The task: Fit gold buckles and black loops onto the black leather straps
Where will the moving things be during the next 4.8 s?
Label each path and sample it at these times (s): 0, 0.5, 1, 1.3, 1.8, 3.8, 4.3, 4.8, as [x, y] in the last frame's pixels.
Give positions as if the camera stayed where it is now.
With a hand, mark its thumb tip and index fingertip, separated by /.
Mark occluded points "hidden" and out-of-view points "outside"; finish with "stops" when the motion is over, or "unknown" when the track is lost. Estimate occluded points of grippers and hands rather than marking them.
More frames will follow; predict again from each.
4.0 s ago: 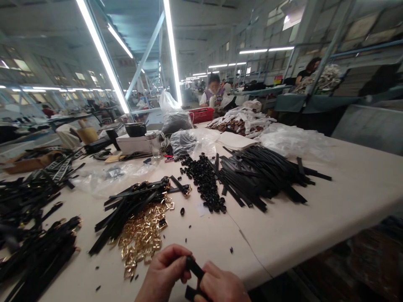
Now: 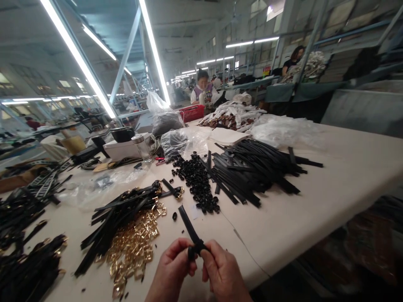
left hand: [195, 248]/[193, 250] [196, 247]/[192, 250] [198, 252]/[197, 252] [200, 257]/[201, 257] [201, 256]/[201, 257] [61, 256]/[68, 249] unknown
right hand: [201, 246]/[200, 262] [201, 250]/[200, 264] [205, 253]/[205, 262] stops

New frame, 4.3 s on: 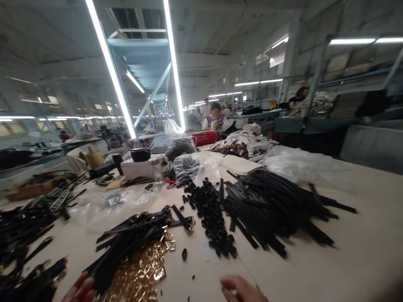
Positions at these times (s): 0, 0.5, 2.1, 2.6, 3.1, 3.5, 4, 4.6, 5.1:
black leather strap with gold buckle: hidden hidden [177, 260] [196, 290] [194, 301] outside outside outside outside

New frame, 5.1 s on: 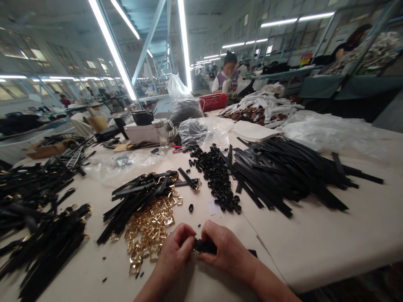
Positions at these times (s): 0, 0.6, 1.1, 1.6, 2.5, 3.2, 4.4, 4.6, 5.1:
black leather strap with gold buckle: [207, 247] [207, 252] [209, 249] [205, 245] [204, 240] [207, 236] [199, 255] [201, 258] [202, 259]
left hand: [194, 238]/[193, 239] [196, 241]/[196, 246] [193, 239]/[195, 241] [195, 236]/[193, 241] [196, 236]/[194, 233] [195, 236]/[194, 234] [189, 251]/[190, 239] [190, 258]/[195, 246] [197, 258]/[198, 251]
right hand: [202, 256]/[205, 243] [208, 256]/[204, 250] [212, 257]/[208, 241] [201, 251]/[200, 242] [204, 238]/[197, 227] [202, 236]/[200, 236] [204, 253]/[211, 269] [203, 254]/[211, 271] [202, 257]/[211, 273]

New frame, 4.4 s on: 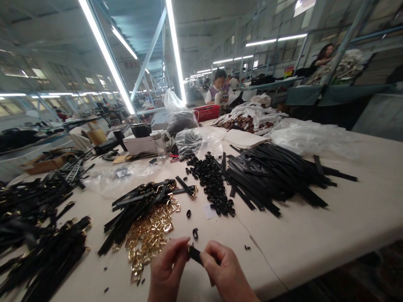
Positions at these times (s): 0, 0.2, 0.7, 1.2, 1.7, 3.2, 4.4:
black leather strap with gold buckle: [196, 255] [198, 258] [200, 258] [201, 257] [197, 249] [201, 257] [204, 266]
left hand: [188, 251]/[188, 241] [189, 258]/[193, 246] [195, 257]/[195, 251] [194, 251]/[194, 251] [189, 239]/[188, 242] [197, 251]/[192, 260] [202, 273]/[202, 256]
right hand: [201, 253]/[208, 267] [200, 253]/[208, 269] [199, 256]/[208, 270] [202, 252]/[208, 269] [202, 256]/[204, 269] [203, 258]/[207, 276] [205, 265]/[211, 283]

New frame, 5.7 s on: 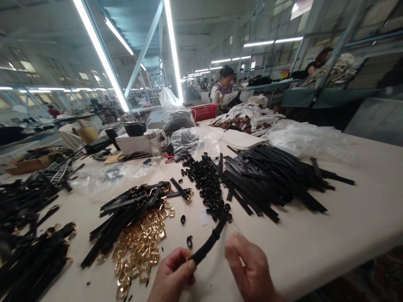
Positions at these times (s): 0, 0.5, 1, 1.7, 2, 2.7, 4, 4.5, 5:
black leather strap with gold buckle: [207, 247] [212, 235] [190, 250] [189, 247] [200, 235] [200, 235] [192, 239] [194, 237] [196, 239]
small black loop: [190, 242] [190, 242] [190, 242] [190, 242] [190, 242] [191, 239] [196, 253] [198, 255] [203, 257]
right hand: [224, 247]/[226, 263] [206, 257]/[194, 254] [199, 268]/[192, 287] [199, 269]/[196, 283] [206, 259]/[201, 272] [204, 254]/[201, 267] [198, 263]/[197, 277] [199, 265]/[199, 279] [201, 262]/[200, 272]

